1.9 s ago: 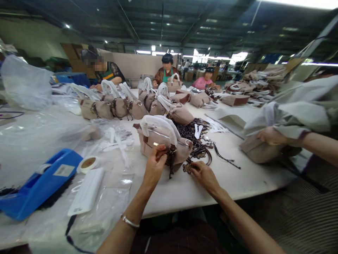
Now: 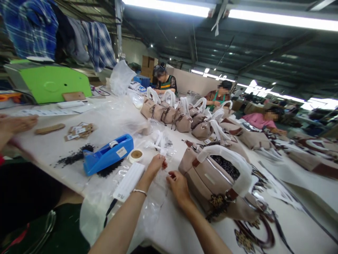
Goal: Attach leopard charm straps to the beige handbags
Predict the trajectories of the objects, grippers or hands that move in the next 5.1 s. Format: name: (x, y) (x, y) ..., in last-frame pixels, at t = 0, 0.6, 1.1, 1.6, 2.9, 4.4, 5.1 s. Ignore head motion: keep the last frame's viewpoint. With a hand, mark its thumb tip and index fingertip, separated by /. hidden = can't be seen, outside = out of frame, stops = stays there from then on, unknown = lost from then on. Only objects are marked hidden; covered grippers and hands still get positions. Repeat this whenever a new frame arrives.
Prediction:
leopard flower charm with black cord: (218, 202) (218, 202) (218, 202) (218, 202) (228, 198) (220, 204) (221, 201)
left hand: (164, 156)/(165, 160) (171, 154)/(169, 161) (172, 153)/(169, 161) (202, 205)/(201, 204) (230, 203)/(227, 198) (232, 208)/(229, 205) (225, 195)/(225, 198)
right hand: (170, 177)/(169, 175) (168, 170)/(166, 177) (179, 208)/(176, 215) unknown

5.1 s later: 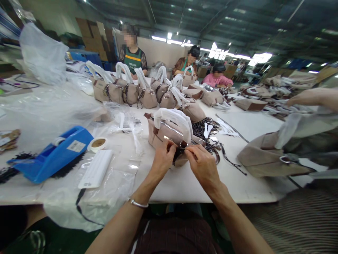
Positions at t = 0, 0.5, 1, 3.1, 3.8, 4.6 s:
leopard flower charm with black cord: (180, 151) (181, 153) (182, 153) (182, 153) (191, 158) (186, 160)
right hand: (188, 150)/(184, 150) (188, 148)/(186, 146) (189, 149)/(186, 145) (188, 138)/(185, 139) (205, 143)/(202, 147) (206, 145)/(205, 144)

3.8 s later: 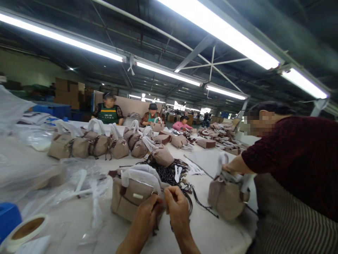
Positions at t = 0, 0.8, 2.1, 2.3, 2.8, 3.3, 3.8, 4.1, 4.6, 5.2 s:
beige handbag with white-wrapped handles: (137, 198) (136, 198) (136, 197) (136, 196) (137, 200) (142, 200) (140, 203) (148, 202) (187, 149) (175, 146)
leopard flower charm with black cord: (160, 212) (154, 215) (151, 214) (150, 214) (149, 215) (151, 209) (148, 210) (151, 209) (184, 146) (170, 145)
left hand: (160, 203)/(163, 207) (160, 197)/(156, 202) (153, 196)/(151, 200) (153, 197)/(150, 201) (154, 199)/(151, 204) (139, 197)/(139, 201) (131, 204)/(129, 213) (130, 207)/(128, 218) (139, 188)/(139, 182) (135, 180)/(136, 175)
right hand: (167, 189)/(167, 195) (167, 192)/(168, 191) (156, 199)/(159, 200) (155, 198)/(159, 200) (154, 199)/(161, 200) (163, 198)/(166, 178) (159, 204)/(159, 191) (165, 198)/(170, 198) (194, 145)/(202, 147) (176, 144)/(178, 147)

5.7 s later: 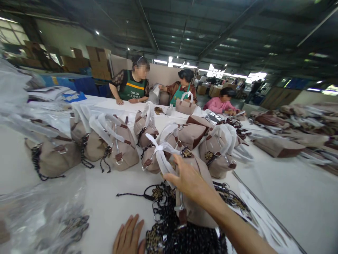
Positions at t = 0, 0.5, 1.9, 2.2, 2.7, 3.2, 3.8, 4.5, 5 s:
beige handbag with white-wrapped handles and tag: (193, 194) (216, 226) hidden hidden hidden hidden hidden hidden hidden
leopard flower charm with black cord: (186, 153) (201, 204) hidden hidden hidden hidden hidden hidden hidden
right hand: (169, 175)/(172, 160) (241, 212)/(237, 220) unknown

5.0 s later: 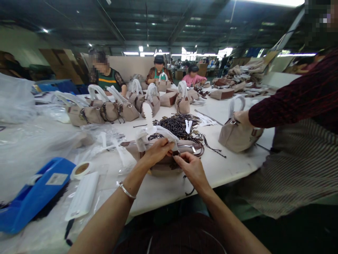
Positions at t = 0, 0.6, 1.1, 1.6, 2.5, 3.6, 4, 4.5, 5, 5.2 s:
leopard flower charm with black cord: (178, 162) (178, 171) (177, 170) (173, 166) (172, 163) (181, 159) stops
right hand: (176, 156)/(176, 161) (178, 157)/(176, 162) (177, 158)/(175, 160) (176, 159)/(175, 160) (177, 155)/(174, 155) (178, 146)/(179, 147) (176, 153)/(176, 148) (180, 155)/(175, 149) stops

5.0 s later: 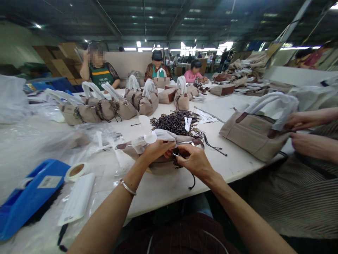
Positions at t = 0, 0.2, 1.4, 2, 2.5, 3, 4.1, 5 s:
beige handbag with white-wrapped handles and tag: (161, 155) (161, 155) (162, 154) (162, 153) (163, 153) (163, 152) (158, 148) (158, 146)
leopard flower charm with black cord: (177, 157) (177, 157) (178, 153) (177, 152) (180, 154) (181, 155) (173, 158) (167, 157)
left hand: (175, 145)/(173, 152) (174, 144)/(173, 151) (176, 143)/(174, 149) (175, 141)/(175, 148) (176, 140)/(174, 146) (175, 140)/(174, 145) (171, 146)/(177, 144) unknown
right hand: (180, 156)/(174, 150) (179, 156)/(174, 149) (179, 150)/(180, 146) (176, 151)/(177, 145) (178, 149)/(176, 146) (180, 148)/(175, 144) (176, 149)/(179, 147) (173, 147)/(174, 148)

